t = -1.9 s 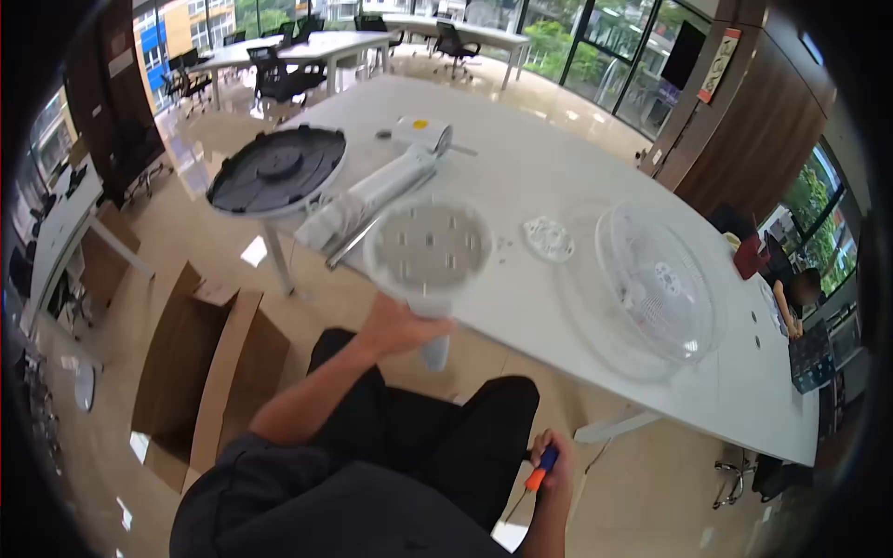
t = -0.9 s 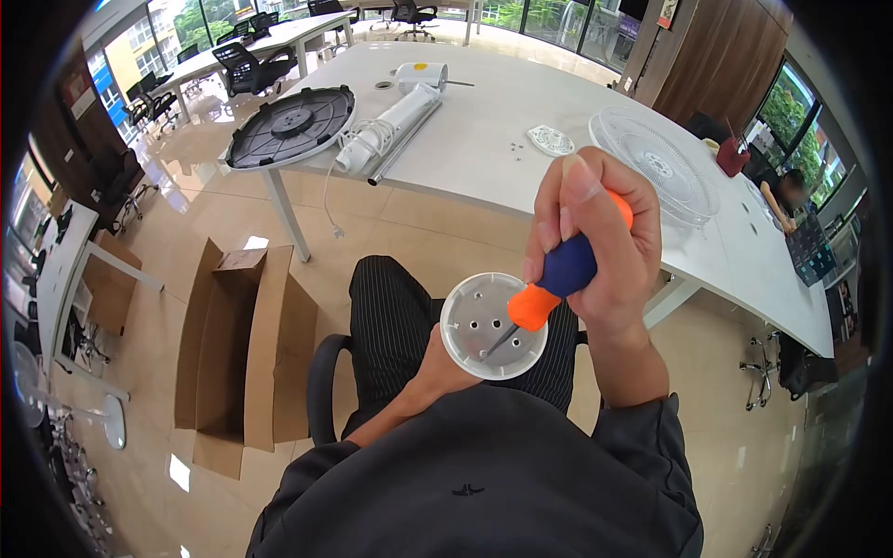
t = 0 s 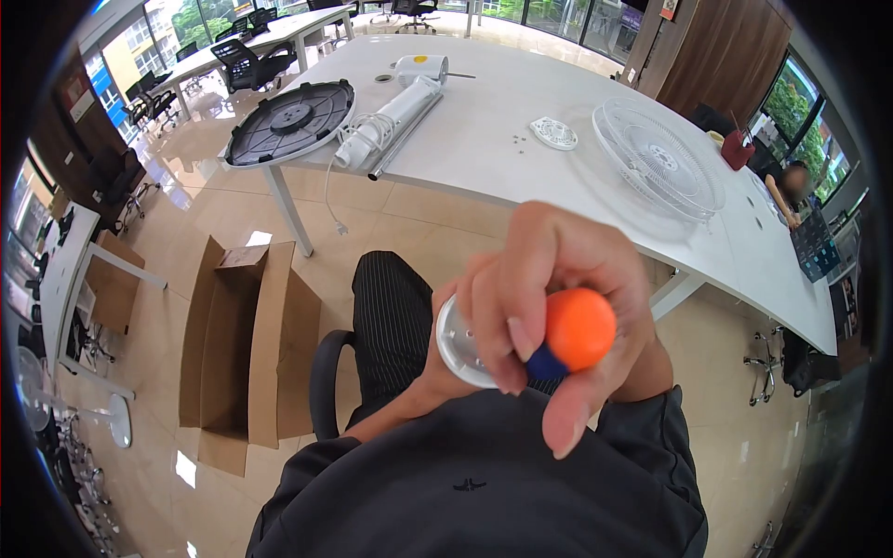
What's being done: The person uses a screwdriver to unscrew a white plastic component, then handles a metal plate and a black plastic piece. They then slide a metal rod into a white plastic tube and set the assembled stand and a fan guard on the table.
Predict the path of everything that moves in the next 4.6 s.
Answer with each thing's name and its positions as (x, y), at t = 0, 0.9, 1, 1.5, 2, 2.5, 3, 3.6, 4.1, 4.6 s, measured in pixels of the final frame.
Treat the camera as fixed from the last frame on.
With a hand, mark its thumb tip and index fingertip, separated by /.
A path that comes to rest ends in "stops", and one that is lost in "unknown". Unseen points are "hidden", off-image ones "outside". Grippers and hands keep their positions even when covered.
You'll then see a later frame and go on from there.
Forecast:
orange and blue screwdriver: (555, 349) (540, 260) (531, 257) (531, 248) (529, 243) (522, 237) (534, 240) (530, 253) (547, 251) (553, 257)
white plastic fan column with round end: (477, 339) (493, 295) (493, 295) (504, 307) (499, 299) (500, 300) (499, 301) (507, 313) (504, 306) (501, 300)
small metal screw: (495, 336) (472, 324) (471, 322) (477, 324) (477, 315) (479, 316) (482, 318) (491, 331) (491, 323) (492, 322)
left hand: (521, 376)/(449, 276) (531, 323)/(476, 245) (530, 315)/(465, 246) (537, 339)/(494, 250) (533, 332)/(489, 244) (528, 335)/(483, 248) (523, 342)/(480, 250) (486, 316)/(503, 272) unknown
right hand: (554, 471)/(520, 337) (560, 165)/(536, 184) (547, 167)/(524, 191) (592, 232)/(513, 212) (554, 198)/(489, 176) (596, 138)/(499, 146) (613, 148)/(508, 155) (525, 201)/(495, 164) (604, 190)/(521, 154) (593, 178)/(523, 189)

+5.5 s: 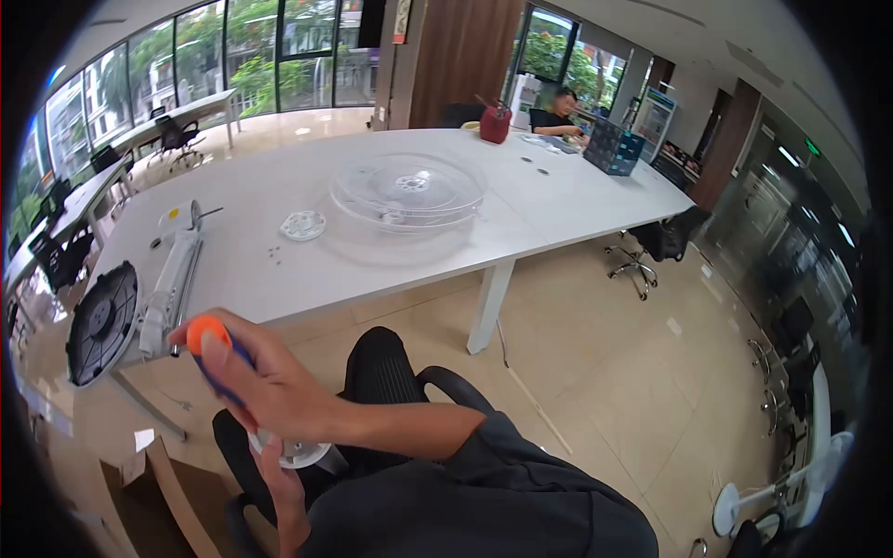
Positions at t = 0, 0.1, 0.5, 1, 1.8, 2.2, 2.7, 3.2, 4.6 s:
orange and blue screwdriver: (227, 384) (220, 388) (237, 382) (257, 308) (290, 307) (278, 305) (347, 346) (341, 345) (330, 347)
white plastic fan column with round end: (293, 446) (289, 462) (310, 431) (309, 391) (300, 371) (295, 375) (307, 387) (300, 379) (299, 433)
small metal screw: hidden hidden hidden hidden (269, 378) (304, 388) hidden hidden hidden
left hand: (264, 440)/(262, 411) (255, 448)/(253, 420) (264, 443)/(249, 416) (287, 392)/(281, 375) (284, 384)/(298, 375) (307, 396)/(302, 385) (249, 329)/(248, 324) (266, 268)/(265, 267) (322, 449)/(304, 408)
right hand: (190, 370)/(188, 366) (179, 389)/(190, 355) (212, 370)/(202, 348) (227, 330)/(238, 289) (283, 250)/(274, 262) (291, 238)/(262, 258) (317, 360)/(323, 332) (313, 369)/(312, 346) (387, 287)/(324, 293)

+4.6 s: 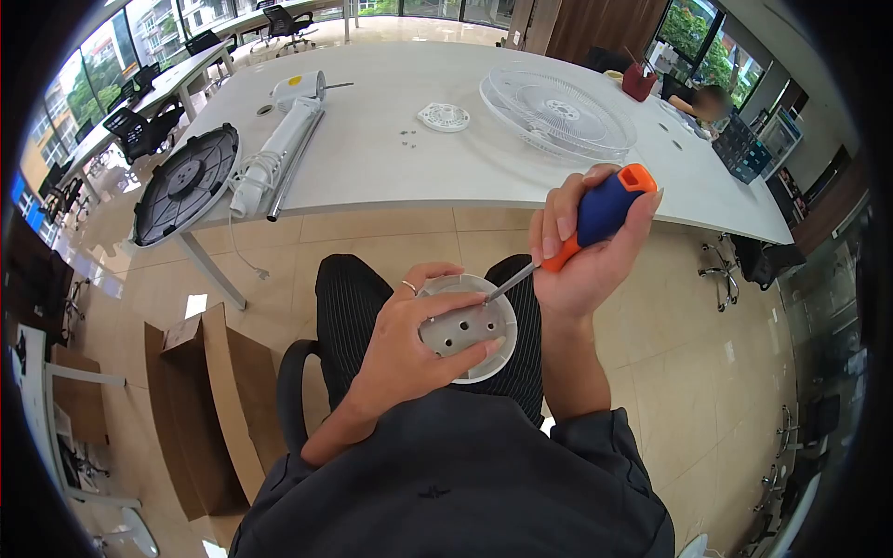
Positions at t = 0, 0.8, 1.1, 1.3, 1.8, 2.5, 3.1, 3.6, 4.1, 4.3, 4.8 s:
orange and blue screwdriver: (575, 240) (523, 222) (514, 215) (508, 197) (496, 198) (490, 194) (511, 200) (499, 193) (510, 197) (497, 189) (505, 196)
white plastic fan column with round end: (466, 328) (464, 319) (461, 316) (454, 306) (454, 313) stops
small metal screw: (486, 301) (477, 293) (463, 296) (452, 286) (455, 296) (460, 291) (468, 291) stops
left hand: (490, 352)/(481, 300) (489, 341)/(479, 291) (486, 336)/(472, 286) (481, 322)/(461, 273) (480, 330)/(464, 282) stops
right hand: (666, 200)/(587, 179) (568, 154)/(527, 139) (573, 144)/(521, 129) (549, 138)/(507, 137) (546, 111)/(482, 123) (524, 109)/(485, 117) (543, 131)/(483, 137) (524, 114)/(478, 107) (526, 133)/(467, 140) (537, 106)/(482, 112) (522, 134)/(464, 131)

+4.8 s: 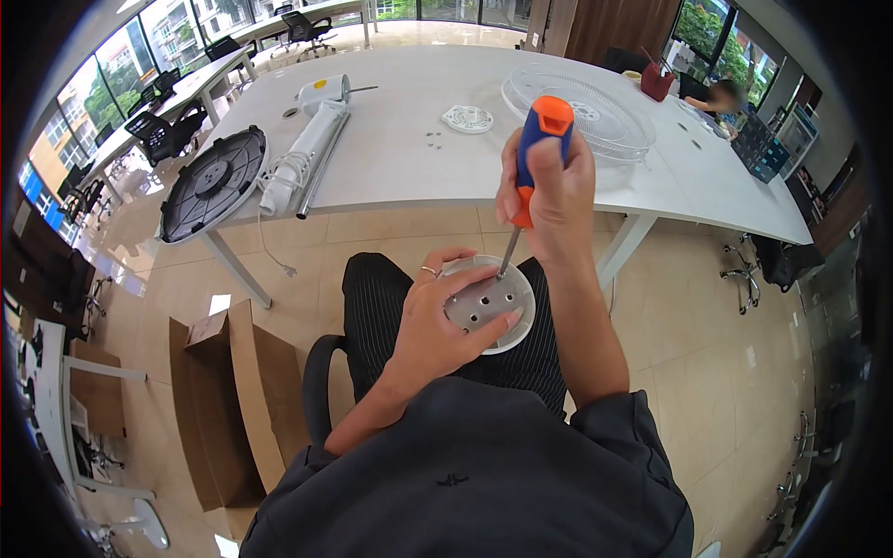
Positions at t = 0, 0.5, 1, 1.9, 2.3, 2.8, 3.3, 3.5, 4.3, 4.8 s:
orange and blue screwdriver: (530, 187) (521, 183) (535, 183) (527, 181) (527, 181) (583, 196) (544, 302) (543, 294) (541, 279) (542, 244)
white plastic fan column with round end: (485, 304) (486, 304) (486, 305) (483, 304) (481, 304) (479, 317) (480, 326) (477, 312) (479, 299) (486, 264)
right hand: (544, 130)/(492, 128) (561, 101)/(504, 118) (574, 127)/(517, 132) (550, 98)/(514, 111) (575, 99)/(508, 115) (638, 111)/(565, 124) (503, 331)/(505, 281) (505, 314)/(506, 272) (503, 297)/(502, 261) (509, 260)/(504, 233)

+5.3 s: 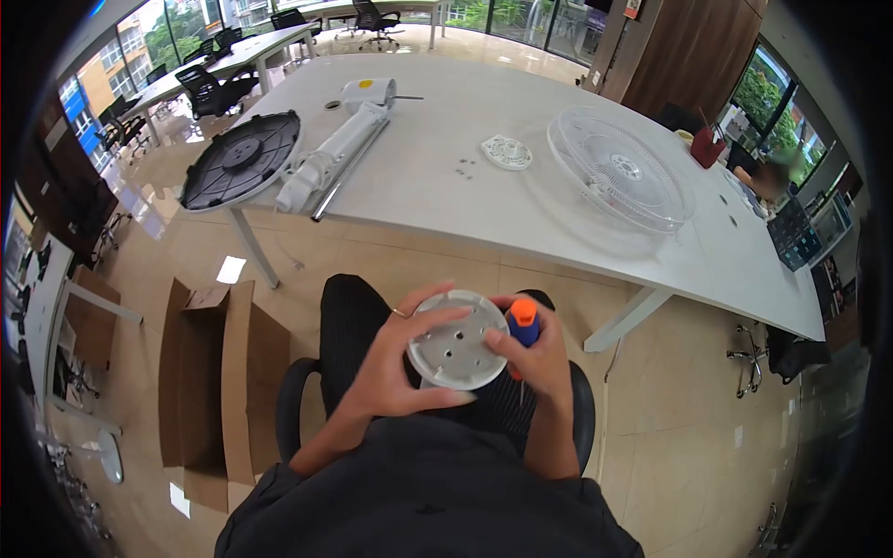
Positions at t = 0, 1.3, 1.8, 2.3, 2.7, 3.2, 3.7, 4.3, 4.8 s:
orange and blue screwdriver: (522, 332) (503, 300) (448, 374) (419, 344) (411, 360) (409, 335) (428, 324) (419, 337) (436, 315)
white plastic fan column with round end: (458, 339) (461, 356) (454, 389) (452, 383) (450, 391) (438, 381) (440, 378) (446, 391) (446, 378)
small metal screw: hidden (415, 365) (401, 392) (387, 419) (376, 440) hidden hidden (392, 428) (390, 406)
left hand: (466, 393)/(463, 314) (478, 399)/(454, 308) (474, 431)/(448, 344) (475, 422)/(457, 352) (470, 436)/(451, 370) (463, 425)/(441, 358) (461, 419)/(439, 356) (467, 431)/(442, 360) (468, 418)/(441, 343)
right hand: (484, 335)/(490, 307) (615, 228)/(532, 235) (533, 333)/(456, 288) (474, 296)/(404, 275) (420, 296)/(415, 266) (447, 280)/(422, 225) (480, 259)/(401, 219) (484, 251)/(401, 233) (495, 253)/(414, 253)

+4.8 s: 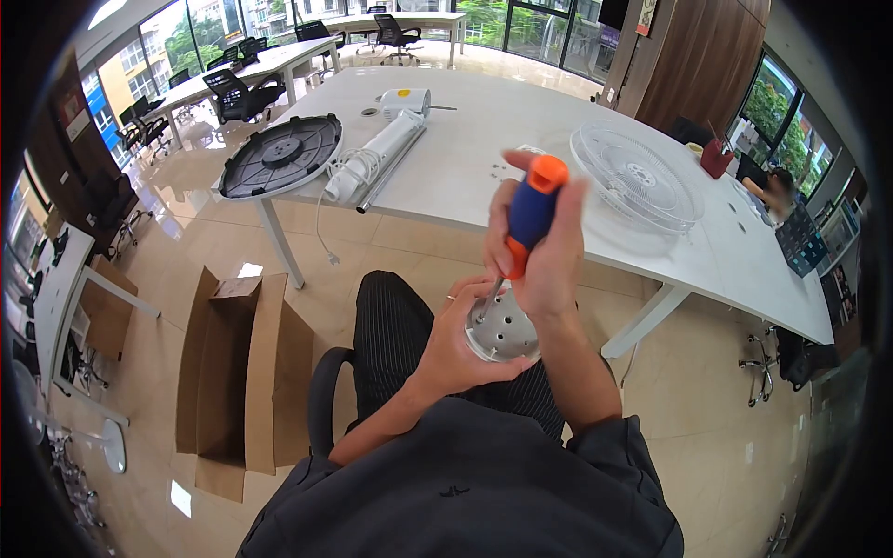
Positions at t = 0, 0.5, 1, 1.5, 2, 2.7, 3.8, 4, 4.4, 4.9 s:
orange and blue screwdriver: (523, 234) (522, 255) (515, 239) (518, 257) (500, 242) (516, 241) (553, 232) (573, 231) (587, 323) (584, 301)
white plastic fan column with round end: (504, 326) (503, 336) (503, 330) (495, 331) (498, 332) (503, 329) (507, 347) (507, 349) (512, 351) (531, 319)
small metal screw: (481, 315) (477, 334) (479, 322) hidden hidden (481, 311) (487, 326) (493, 330) (492, 323) hidden
left hand: (523, 364)/(500, 296) (519, 375)/(495, 307) (519, 370)/(497, 297) (518, 370)/(487, 292) (518, 371)/(491, 293) (521, 370)/(498, 296) (493, 338)/(493, 330) (491, 339)/(490, 334) (494, 331)/(497, 323) (476, 190)/(468, 192)
right hand: (568, 184)/(505, 192) (563, 182)/(508, 179) (574, 170)/(499, 164) (600, 202)/(510, 170) (563, 163)/(511, 149) (582, 179)/(491, 172) (619, 169)/(550, 156) (632, 172)/(564, 157) (549, 366)/(552, 300) (552, 307)/(551, 293)

